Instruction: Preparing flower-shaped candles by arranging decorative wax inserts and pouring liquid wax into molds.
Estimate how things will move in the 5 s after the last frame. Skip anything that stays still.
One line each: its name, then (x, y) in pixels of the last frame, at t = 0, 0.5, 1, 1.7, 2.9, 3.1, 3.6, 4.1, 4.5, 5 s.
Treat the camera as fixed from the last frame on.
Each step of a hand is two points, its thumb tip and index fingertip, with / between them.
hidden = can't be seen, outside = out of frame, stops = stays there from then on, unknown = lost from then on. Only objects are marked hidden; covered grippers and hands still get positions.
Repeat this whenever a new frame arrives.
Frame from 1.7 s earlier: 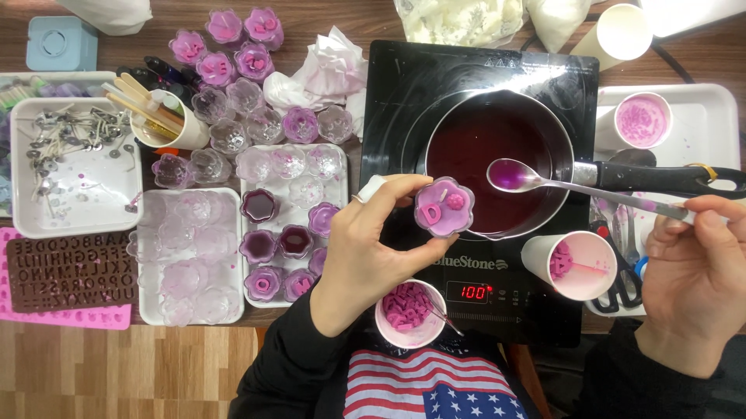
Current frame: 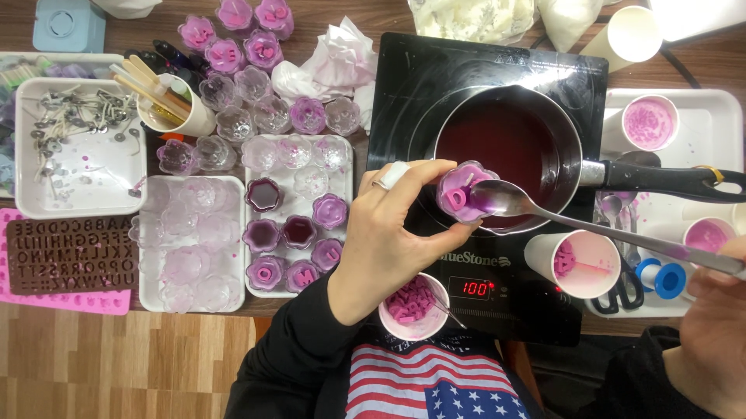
purple flower-shaped candle with pink letter D: (467, 192) (470, 192) (474, 194) (474, 201) (446, 221) (443, 220) (446, 221) (446, 214) (442, 212) (440, 206)
long metal spoon: (600, 229) (600, 243) (615, 225) (639, 197) (618, 197) (616, 199) (616, 200) (616, 199) (614, 199) (602, 194)
left hand: (470, 224)/(452, 167) (472, 222)/(454, 165) (476, 226)/(459, 167) (477, 238)/(461, 174) (445, 253)/(440, 189) (442, 251)/(438, 188) (444, 255)/(437, 193) (442, 247)/(437, 185) (435, 238)/(434, 183) (433, 231)/(435, 178)
right hand: outside/(714, 291) outside/(735, 308) unknown

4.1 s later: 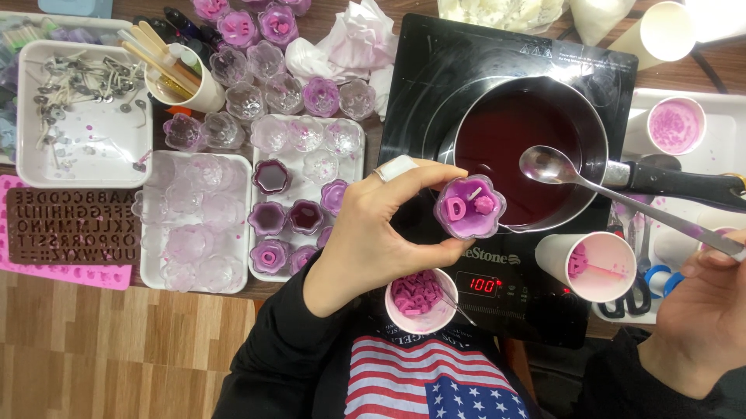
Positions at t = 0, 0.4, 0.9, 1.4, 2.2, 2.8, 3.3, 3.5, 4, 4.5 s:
purple flower-shaped candle with pink letter D: (471, 207) (466, 205) (465, 198) (460, 197) (463, 195) (461, 200) (465, 207) (467, 208) (466, 216) (460, 210)
long metal spoon: (632, 203) (631, 202) (620, 196) (618, 202) (616, 200) (611, 199) (611, 197) (610, 197) (610, 196) (614, 201)
left hand: (463, 241)/(464, 176) (456, 231)/(462, 174) (454, 224)/(462, 169) (458, 223)/(457, 165) (454, 218)/(455, 164) (459, 225)/(454, 166) (464, 239)/(461, 174) (467, 244)/(459, 178) (465, 253)/(460, 188) (457, 245)/(460, 181)
right hand: (743, 274)/(711, 269) (741, 272)/(712, 269) (730, 264)/(708, 253) (705, 254)/(695, 243) (705, 256)/(694, 245) (707, 257)/(692, 245) (708, 254)/(690, 241) (708, 255)/(688, 242) (706, 252)/(690, 239) (695, 249)/(684, 238)

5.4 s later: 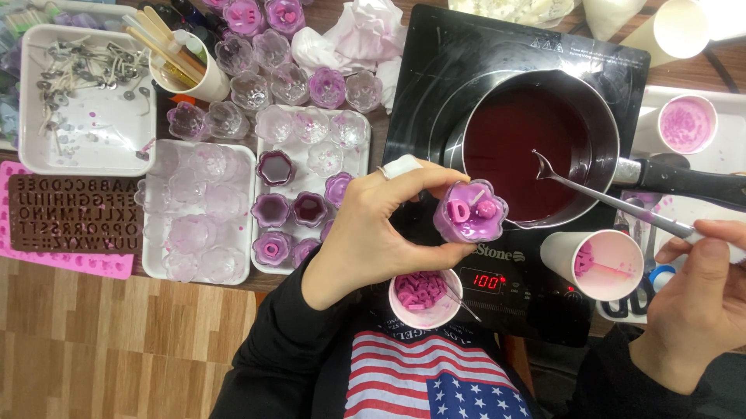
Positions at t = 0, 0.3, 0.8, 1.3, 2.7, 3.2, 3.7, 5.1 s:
purple flower-shaped candle with pink letter D: (471, 212) (469, 207) (471, 212) (475, 206) (515, 209) (513, 205) (508, 198) (503, 215)
long metal spoon: (624, 206) (623, 206) (625, 206) (622, 194) hidden (632, 199) hidden (633, 184)
left hand: (465, 246)/(466, 183) (460, 236)/(462, 176) (468, 249)/(464, 184) (465, 237)/(471, 176) (503, 242)/(490, 131) (502, 241)/(490, 130) (499, 234)/(494, 136) (485, 241)/(500, 178)
right hand: (703, 255)/(693, 243) (702, 255)/(692, 244) (700, 252)/(690, 241) (728, 241)/(712, 234) unknown

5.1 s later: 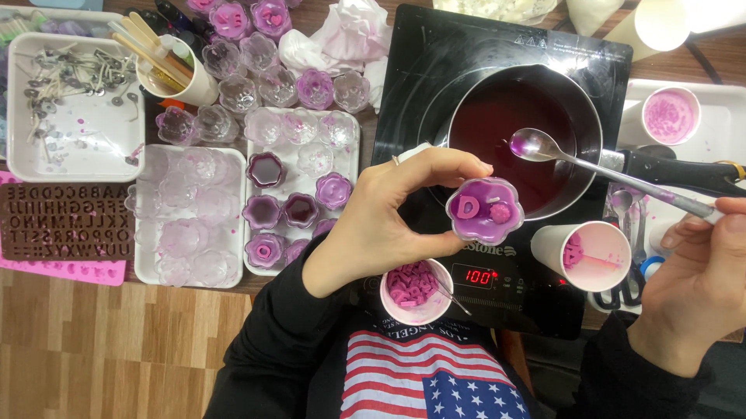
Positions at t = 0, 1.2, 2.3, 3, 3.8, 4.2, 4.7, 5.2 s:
purple flower-shaped candle with pink letter D: (485, 209) (456, 202) (453, 202) (460, 204) (453, 213) (435, 224) (403, 241) (372, 227)
long metal spoon: (618, 177) (612, 176) (610, 173) (610, 172) (590, 188) (566, 182) (550, 175) (550, 175)
left hand: (469, 236)/(481, 173) (448, 226)/(450, 176) (455, 242)/(449, 172) (453, 237)/(453, 171) (451, 240)/(448, 174) (438, 261)/(426, 191) (404, 260)/(395, 211) (379, 242)/(361, 199)
right hand: (724, 236)/(702, 229) (716, 233)/(693, 224) (716, 234)/(693, 224) (717, 231)/(694, 221) (618, 206)/(629, 194) (591, 215)/(614, 201) (498, 258)/(521, 232) (399, 263)/(402, 212)

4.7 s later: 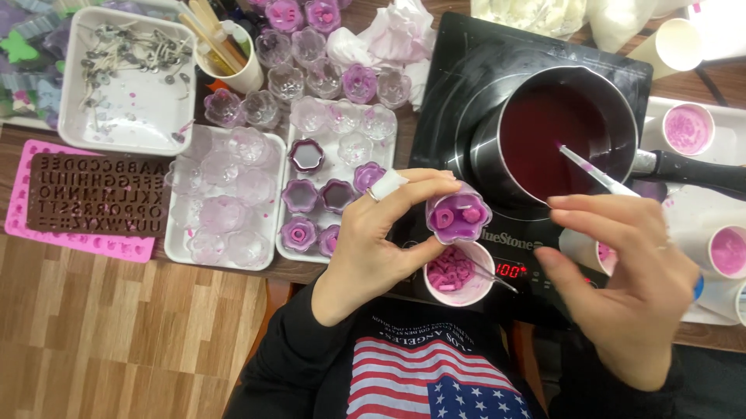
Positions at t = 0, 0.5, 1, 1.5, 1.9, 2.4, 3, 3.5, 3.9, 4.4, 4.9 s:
purple flower-shaped candle with pink letter D: (457, 214) (426, 201) (408, 190) (394, 185) (380, 141) (353, 62) (356, 13) (362, 18) (361, 24) (345, 4) (345, 4)
left hand: (453, 235)/(454, 184) (428, 218)/(421, 172) (410, 221)/(394, 156) (391, 216)/(378, 152) (375, 181)/(361, 112) (347, 150)/(318, 65) (352, 98)/(322, 48) (364, 96)/(328, 44) (364, 99)/(328, 47) (331, 80)/(309, 15) (361, 199)/(351, 128)
right hand: (541, 238)/(568, 210) (451, 235)/(467, 181) (416, 225)/(414, 149) (401, 219)/(390, 152) (384, 177)/(377, 108) (360, 96)/(356, 37) (358, 38)/outside (367, 41)/outside (370, 47)/(372, 6) (365, 16)/outside (413, 167)/(415, 136)

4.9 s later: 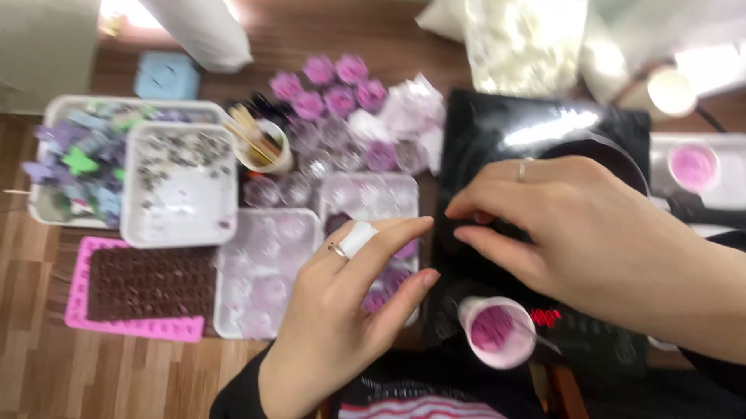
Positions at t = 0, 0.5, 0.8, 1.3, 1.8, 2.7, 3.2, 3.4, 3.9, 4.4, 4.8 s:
paper cup with pink wax letters and tweezers: (499, 331) (499, 331) (516, 338) (607, 337) (611, 336) (625, 322) stops
paper cup with pink wax pieces and a pink streak: (656, 288) (656, 288) (656, 288) (658, 285) (633, 271) (643, 263) stops
left hand: (433, 279)/(423, 222) (505, 389)/(511, 286) (521, 370)/(520, 283) (622, 373)/(631, 283) (641, 374)/(646, 304) (540, 373)/(525, 344) (372, 311)/(357, 288) (334, 293)/(332, 264) (324, 281)/(318, 255) (335, 272)/(317, 238) (326, 277)/(299, 239)
right hand: (470, 244)/(466, 216) (628, 363)/(633, 321) (704, 352)/outside (608, 303)/(700, 262) (615, 299)/(689, 254) (672, 373)/(710, 370) (438, 299)/(441, 277) (415, 282)/(413, 257) (393, 273)/(390, 249) (399, 272)/(396, 248) (360, 278)/(351, 254)

